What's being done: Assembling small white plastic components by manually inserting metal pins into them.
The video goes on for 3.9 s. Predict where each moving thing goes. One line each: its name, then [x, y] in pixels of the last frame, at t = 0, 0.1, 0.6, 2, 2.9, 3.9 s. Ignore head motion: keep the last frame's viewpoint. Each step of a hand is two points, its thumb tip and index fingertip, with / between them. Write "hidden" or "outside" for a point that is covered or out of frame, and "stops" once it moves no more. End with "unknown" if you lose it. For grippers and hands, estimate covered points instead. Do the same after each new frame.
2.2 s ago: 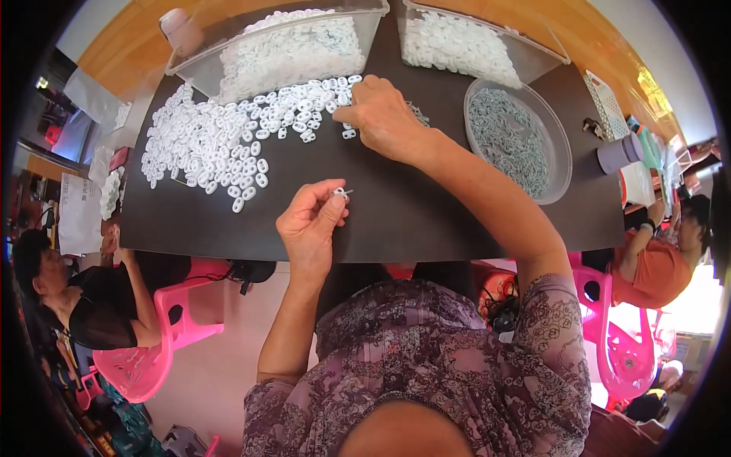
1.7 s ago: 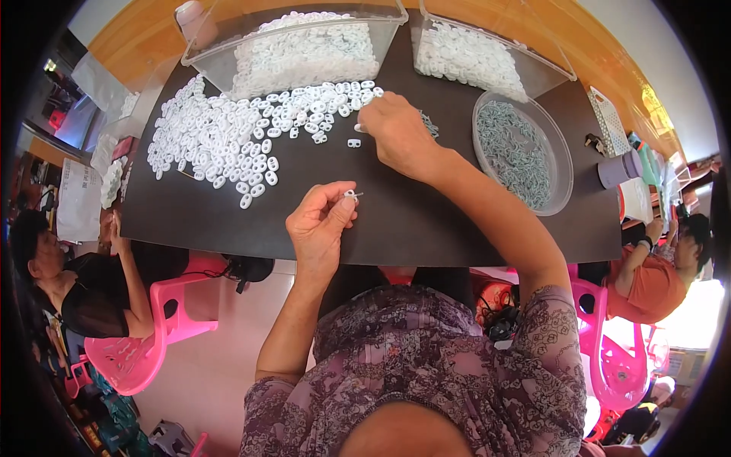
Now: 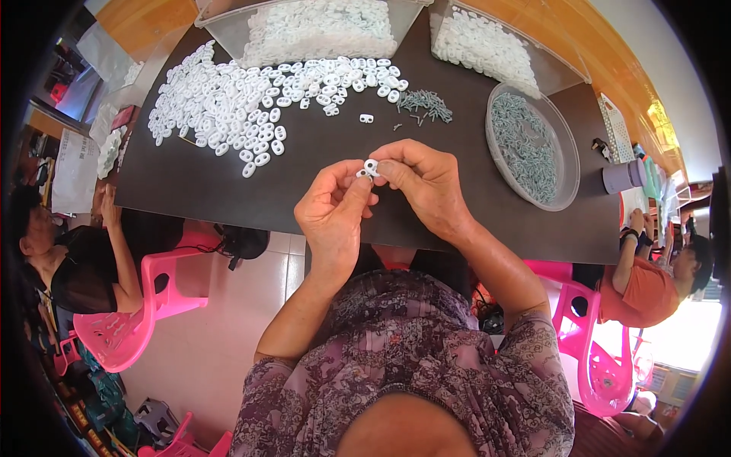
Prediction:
small white plastic insert with metal pin: [363, 174] [363, 172] [364, 171] [373, 183] [371, 197] [373, 203]
white oval two-hole plastic shell: [371, 167] [370, 167] [369, 165] [371, 174] [370, 189] [371, 194]
left hand: [367, 176]/[366, 162] [366, 176]/[363, 157] [362, 169]/[360, 150] [362, 180]/[360, 161] [351, 197]/[359, 176] [350, 200]/[360, 180]
right hand: [382, 166]/[375, 161] [383, 167]/[377, 164] [380, 176]/[375, 160] [379, 189]/[379, 166] [365, 195]/[379, 177] [367, 200]/[379, 179]

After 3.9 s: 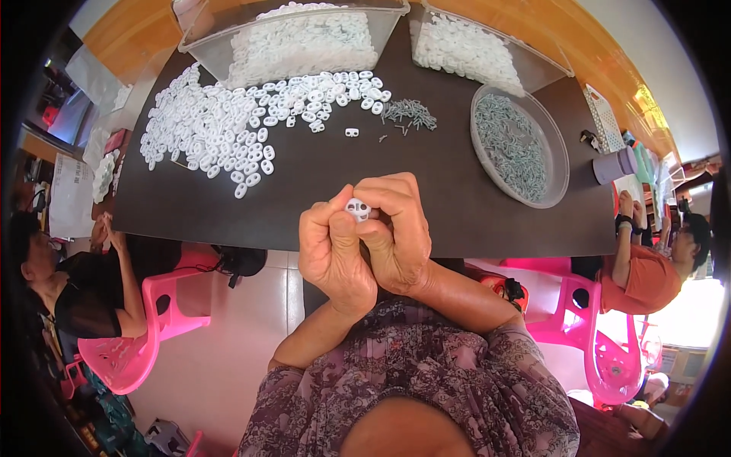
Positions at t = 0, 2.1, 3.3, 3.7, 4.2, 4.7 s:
small metal pin: hidden hidden [393, 152] [398, 154] [421, 141] [415, 152]
right hand: [355, 214]/[364, 193] [391, 141]/[388, 134] [402, 157]/[404, 142] [408, 155]/[412, 137] [428, 148]/[428, 137] [423, 157]/[423, 148]

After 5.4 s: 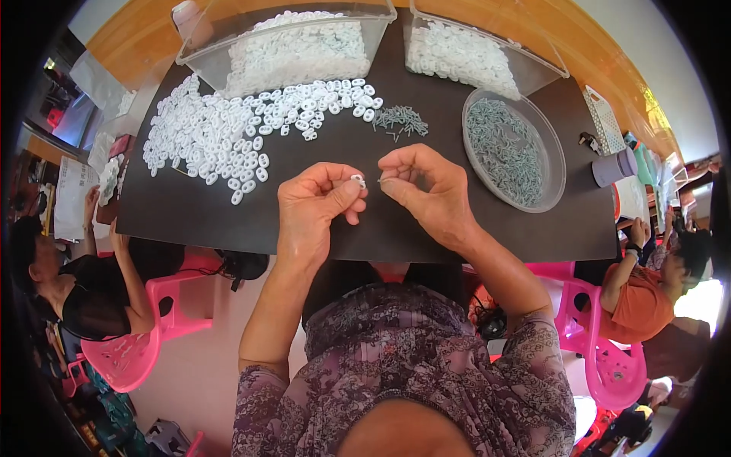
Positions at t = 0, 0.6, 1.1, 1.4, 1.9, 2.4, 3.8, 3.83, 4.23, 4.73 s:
small white two-hole plastic insert: [359, 181] [359, 192] [349, 193] [351, 190] [347, 189] [343, 186] [338, 185] [337, 184] [345, 192] [345, 195]
white oval two-hole plastic shell: [369, 115] [369, 115] [369, 115] [369, 115] [369, 115] [356, 110] [355, 150] [355, 153] [359, 172] [354, 180]
small metal pin: [379, 181] [367, 192] [358, 193] [359, 189] [357, 186] [353, 184] [348, 182] [347, 181] [352, 185] [352, 189]
left hand: [357, 180]/[359, 175] [360, 193]/[364, 191] [352, 193]/[356, 190] [352, 190]/[356, 186] [345, 188]/[349, 185] [343, 188]/[345, 183] [337, 185]/[340, 180] [337, 185]/[340, 179] [345, 192]/[346, 182] [347, 197]/[348, 187]
right hand: [387, 183]/[386, 165] [376, 193]/[372, 176] [367, 192]/[365, 180] [367, 191]/[366, 184] [394, 115]/[391, 106] [371, 117]/[371, 112] [362, 148]/[354, 144] [362, 149]/[354, 146] [368, 168]/[360, 163] [363, 176]/[354, 169]

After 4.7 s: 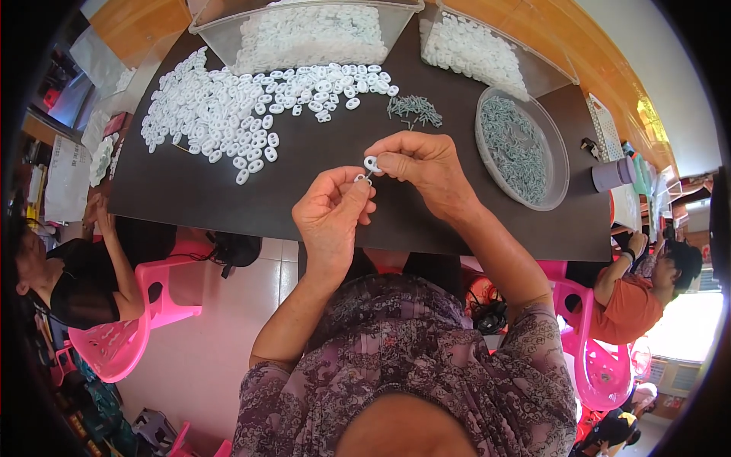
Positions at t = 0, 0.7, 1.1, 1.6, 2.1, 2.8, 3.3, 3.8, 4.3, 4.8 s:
white oval two-hole plastic shell: [372, 165] [370, 168] [371, 168] [365, 173] [365, 171] [365, 174] [361, 178] stops
left hand: [363, 181]/[363, 172] [364, 181]/[364, 169] [365, 181]/[360, 164] [363, 183]/[359, 162] [360, 179]/[357, 155] [355, 184]/[355, 162] stops
right hand: [380, 161]/[371, 153] [382, 166]/[371, 159] [382, 167]/[375, 161] [379, 175]/[371, 168] [375, 189]/[369, 165] [375, 190]/[369, 166] [370, 195]/[364, 169] stops

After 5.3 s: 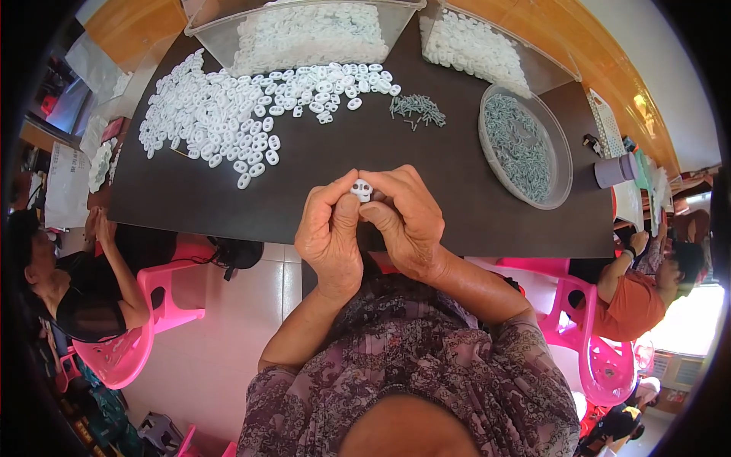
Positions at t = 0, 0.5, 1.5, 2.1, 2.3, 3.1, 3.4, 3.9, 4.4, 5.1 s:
small white two-hole plastic insert: [363, 197] [361, 201] [361, 215] [362, 210] hidden hidden hidden hidden hidden hidden
white oval two-hole plastic shell: [361, 187] [361, 193] [362, 207] [362, 204] [383, 180] hidden hidden hidden hidden hidden
small white two-hole plastic insert: hidden hidden hidden hidden hidden [327, 119] [338, 127] [349, 146] stops
small white two-hole plastic insert: hidden hidden hidden hidden hidden hidden hidden [350, 127] [358, 148] [370, 183]
left hand: [352, 198]/[351, 176] [351, 202]/[352, 180] [350, 218]/[349, 196] [348, 214]/[348, 189] [350, 189]/[354, 168] [314, 127]/[323, 120] [330, 128]/[331, 121] [339, 130]/[342, 128] [356, 149]/[358, 154] [363, 172]/[366, 178]
right hand: [368, 201]/[366, 174] [364, 207]/[368, 180] [361, 217]/[368, 193] [363, 208]/[368, 192] [391, 180]/[392, 168] [484, 11]/[484, 3] [455, 59]/[455, 49] [421, 121]/[420, 116] [425, 128]/[420, 124] [434, 133]/[426, 129]

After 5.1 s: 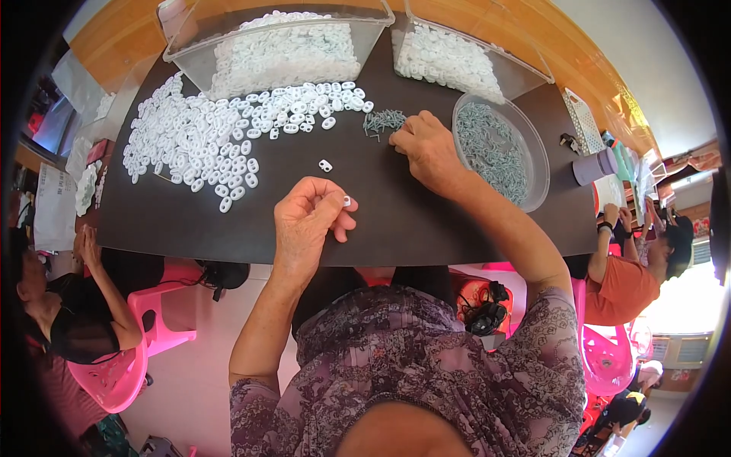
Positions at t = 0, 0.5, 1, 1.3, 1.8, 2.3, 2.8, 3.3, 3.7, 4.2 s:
small white two-hole plastic insert: [346, 201] [346, 206] [340, 204] [339, 203] [336, 201] [334, 198] [340, 206] [336, 212] [335, 211] [327, 206]
small metal pin: hidden hidden hidden hidden hidden [361, 184] [350, 206] [344, 212] [341, 213] [334, 209]
left hand: [339, 191]/[342, 196] [339, 195]/[342, 200] [338, 200]/[342, 192] [337, 200]/[337, 189] [340, 202]/[340, 190] [335, 197]/[338, 192] [342, 207]/[345, 202] [337, 214]/[342, 205] [337, 213]/[339, 204] [327, 208]/[330, 199]
right hand: [409, 146]/[400, 144] [406, 147]/[406, 143] [392, 144]/[391, 138] [389, 145]/[385, 138] [390, 143]/[388, 141] [374, 182]/[378, 176] [359, 207]/[359, 197] [352, 212]/[353, 202] [348, 214]/[348, 204] [343, 208]/[341, 197]

